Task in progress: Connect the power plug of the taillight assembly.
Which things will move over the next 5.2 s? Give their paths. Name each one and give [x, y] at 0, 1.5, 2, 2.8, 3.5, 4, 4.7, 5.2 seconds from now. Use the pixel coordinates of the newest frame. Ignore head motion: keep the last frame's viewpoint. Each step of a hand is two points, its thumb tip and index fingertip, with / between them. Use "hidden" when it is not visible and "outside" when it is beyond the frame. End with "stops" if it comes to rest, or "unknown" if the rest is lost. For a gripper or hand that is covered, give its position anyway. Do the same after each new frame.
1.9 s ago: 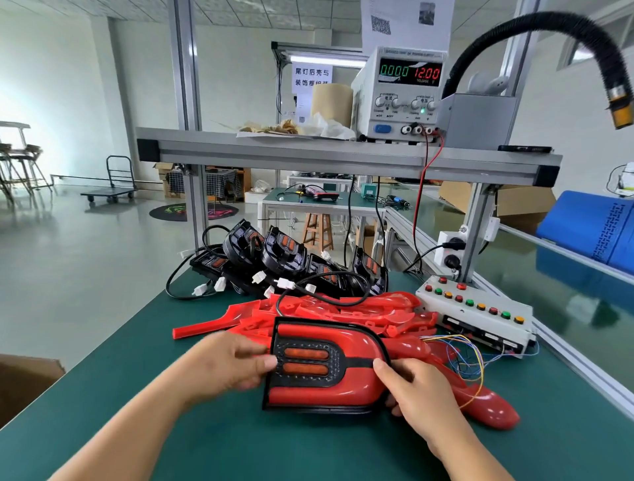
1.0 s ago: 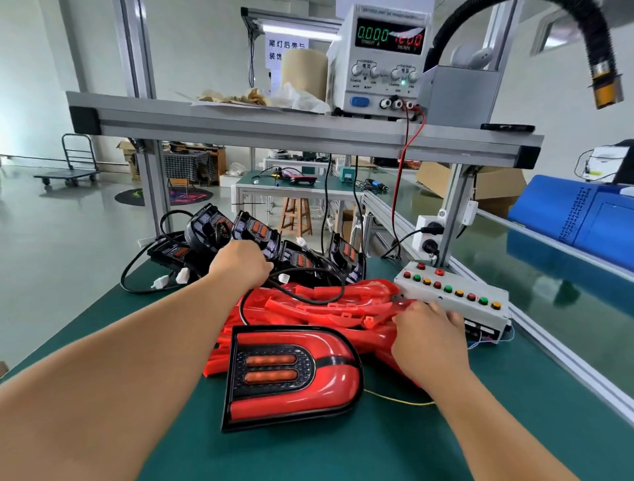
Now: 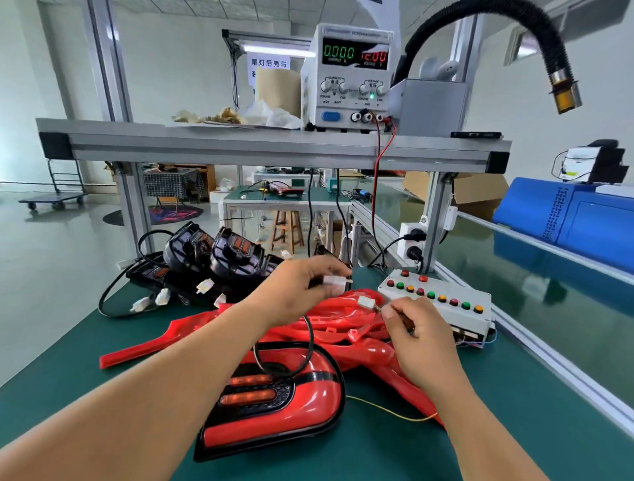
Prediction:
red and black taillight assembly: [274, 397] [277, 399] [281, 401] [271, 396] [271, 395] [270, 389] [284, 337] [300, 364]
white test connector with colored wires: [369, 303] [373, 307] [375, 308] [381, 305] [368, 324] [383, 319] [369, 328] [374, 326]
left hand: [342, 288]/[348, 276] [360, 313]/[367, 299] [365, 312]/[370, 301] [287, 270]/[275, 242] [218, 345]/[202, 376] [216, 372]/[236, 345] [229, 325]/[248, 303] [247, 353]/[260, 326]
right hand: [383, 307]/[378, 314] [378, 306]/[376, 317] [381, 305]/[377, 321] [394, 309]/[389, 327] [389, 323]/[391, 337] [408, 322]/[409, 332] [391, 339]/[395, 347] [382, 301]/[395, 317]

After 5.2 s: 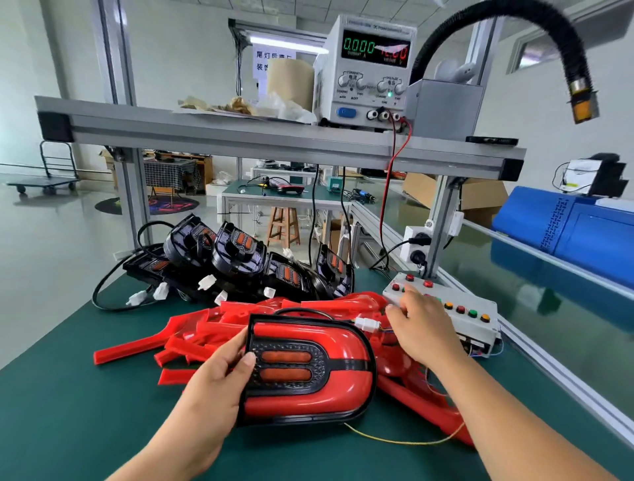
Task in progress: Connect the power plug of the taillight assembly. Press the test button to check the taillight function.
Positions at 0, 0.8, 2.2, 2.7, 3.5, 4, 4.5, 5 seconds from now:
right hand: [390, 305]/[403, 322] [362, 298]/[388, 293] [380, 302]/[410, 294] [377, 303]/[410, 295] [411, 299]/[436, 301] [413, 310]/[443, 304] [403, 317]/[438, 305] [403, 317]/[435, 310]

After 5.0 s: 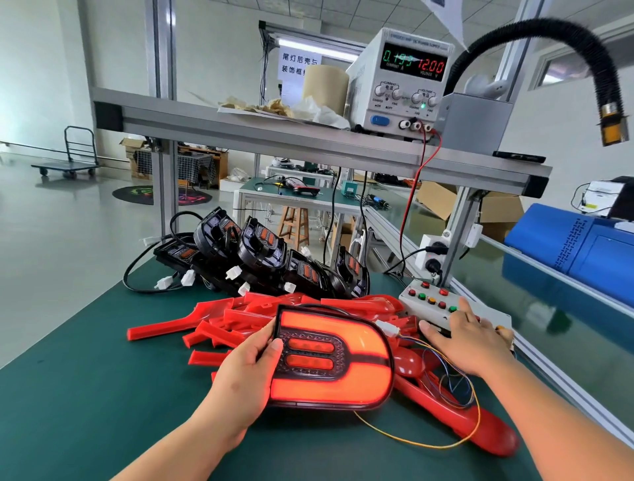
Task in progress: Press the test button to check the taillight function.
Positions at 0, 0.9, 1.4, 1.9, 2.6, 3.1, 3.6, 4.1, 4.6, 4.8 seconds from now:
right hand: [419, 321]/[450, 317] [420, 320]/[450, 319] [407, 310]/[429, 302] [401, 312]/[421, 309] [401, 315]/[421, 314] [397, 312]/[421, 328] [384, 302]/[405, 306] [383, 299]/[404, 298] [385, 301]/[403, 299] [394, 298]/[406, 318]

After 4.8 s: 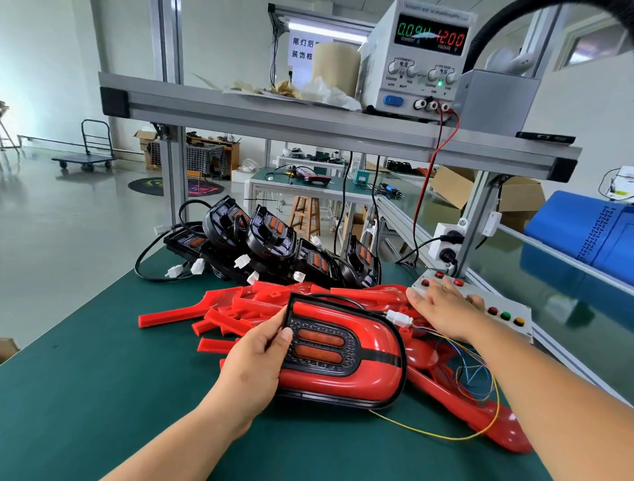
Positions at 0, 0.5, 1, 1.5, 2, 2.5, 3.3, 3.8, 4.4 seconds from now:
red and black taillight assembly: [341, 350] [334, 355] [334, 356] [335, 360] [333, 360] [327, 358] [318, 366] [316, 367] [341, 339]
white test connector with colored wires: [412, 323] [410, 321] [410, 317] [421, 313] [422, 316] [416, 312] [427, 326] [509, 351] [509, 351]
left hand: [288, 327]/[304, 304] [278, 329]/[281, 297] [279, 328]/[273, 293] [326, 273]/[336, 259] [406, 299]/[389, 312] [396, 293]/[383, 306] [341, 268]/[349, 256] [314, 309]/[322, 292] [354, 244]/[360, 283]
right hand: [406, 288]/[419, 308] [402, 321]/[405, 309] [398, 311]/[407, 316] [406, 308]/[410, 319] [403, 310]/[402, 309] [397, 307]/[399, 294] [390, 310]/[394, 286] [348, 338]/[365, 301] [362, 328]/[377, 302]

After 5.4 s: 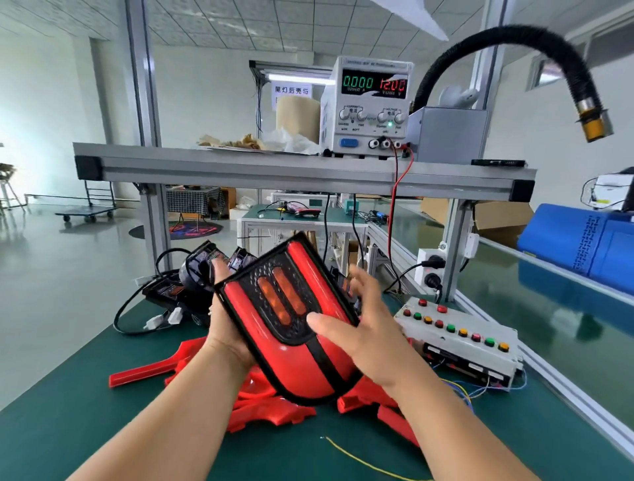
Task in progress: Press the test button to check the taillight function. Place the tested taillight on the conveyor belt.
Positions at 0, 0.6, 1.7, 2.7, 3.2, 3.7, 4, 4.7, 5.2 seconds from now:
red and black taillight assembly: [292, 319] [287, 308] [300, 320] [617, 310] outside [592, 247] [604, 244] outside hidden
left hand: [222, 254]/[292, 266] [248, 228]/[287, 265] [284, 247]/[295, 257] [536, 288]/[559, 300] [599, 241]/[598, 252] [536, 254]/[551, 243] [533, 256]/[562, 244] outside unknown
right hand: [306, 318]/[335, 271] [292, 281]/[293, 283] [308, 275]/[303, 302] outside/[632, 309] outside [608, 269]/[597, 254] [619, 269]/[615, 247] outside unknown

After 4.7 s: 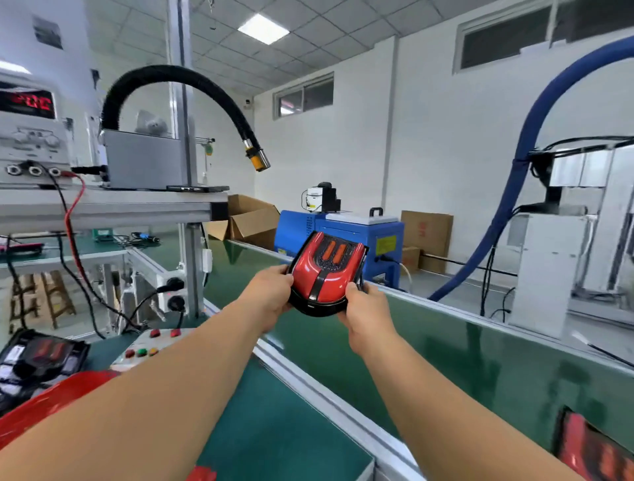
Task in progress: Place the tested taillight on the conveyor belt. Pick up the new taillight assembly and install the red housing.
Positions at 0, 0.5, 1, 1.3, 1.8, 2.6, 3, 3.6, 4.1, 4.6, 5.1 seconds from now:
red and black taillight assembly: [327, 273] [523, 374] outside outside outside hidden hidden hidden hidden hidden hidden
black taillight assembly without housing: [38, 365] [38, 365] [38, 365] [38, 365] [38, 365] [38, 365] [38, 365] [37, 367] [44, 364] [47, 355] outside
left hand: [292, 282]/[308, 275] [470, 374]/[494, 366] outside outside outside [236, 368]/[239, 392] outside outside [8, 363]/outside [3, 359]/outside outside
right hand: [346, 285]/[345, 279] [572, 400]/[546, 394] outside outside outside [351, 356]/[352, 381] [52, 381]/[70, 404] outside/[4, 425] outside/[11, 412] outside/[5, 416] [18, 332]/[9, 381]

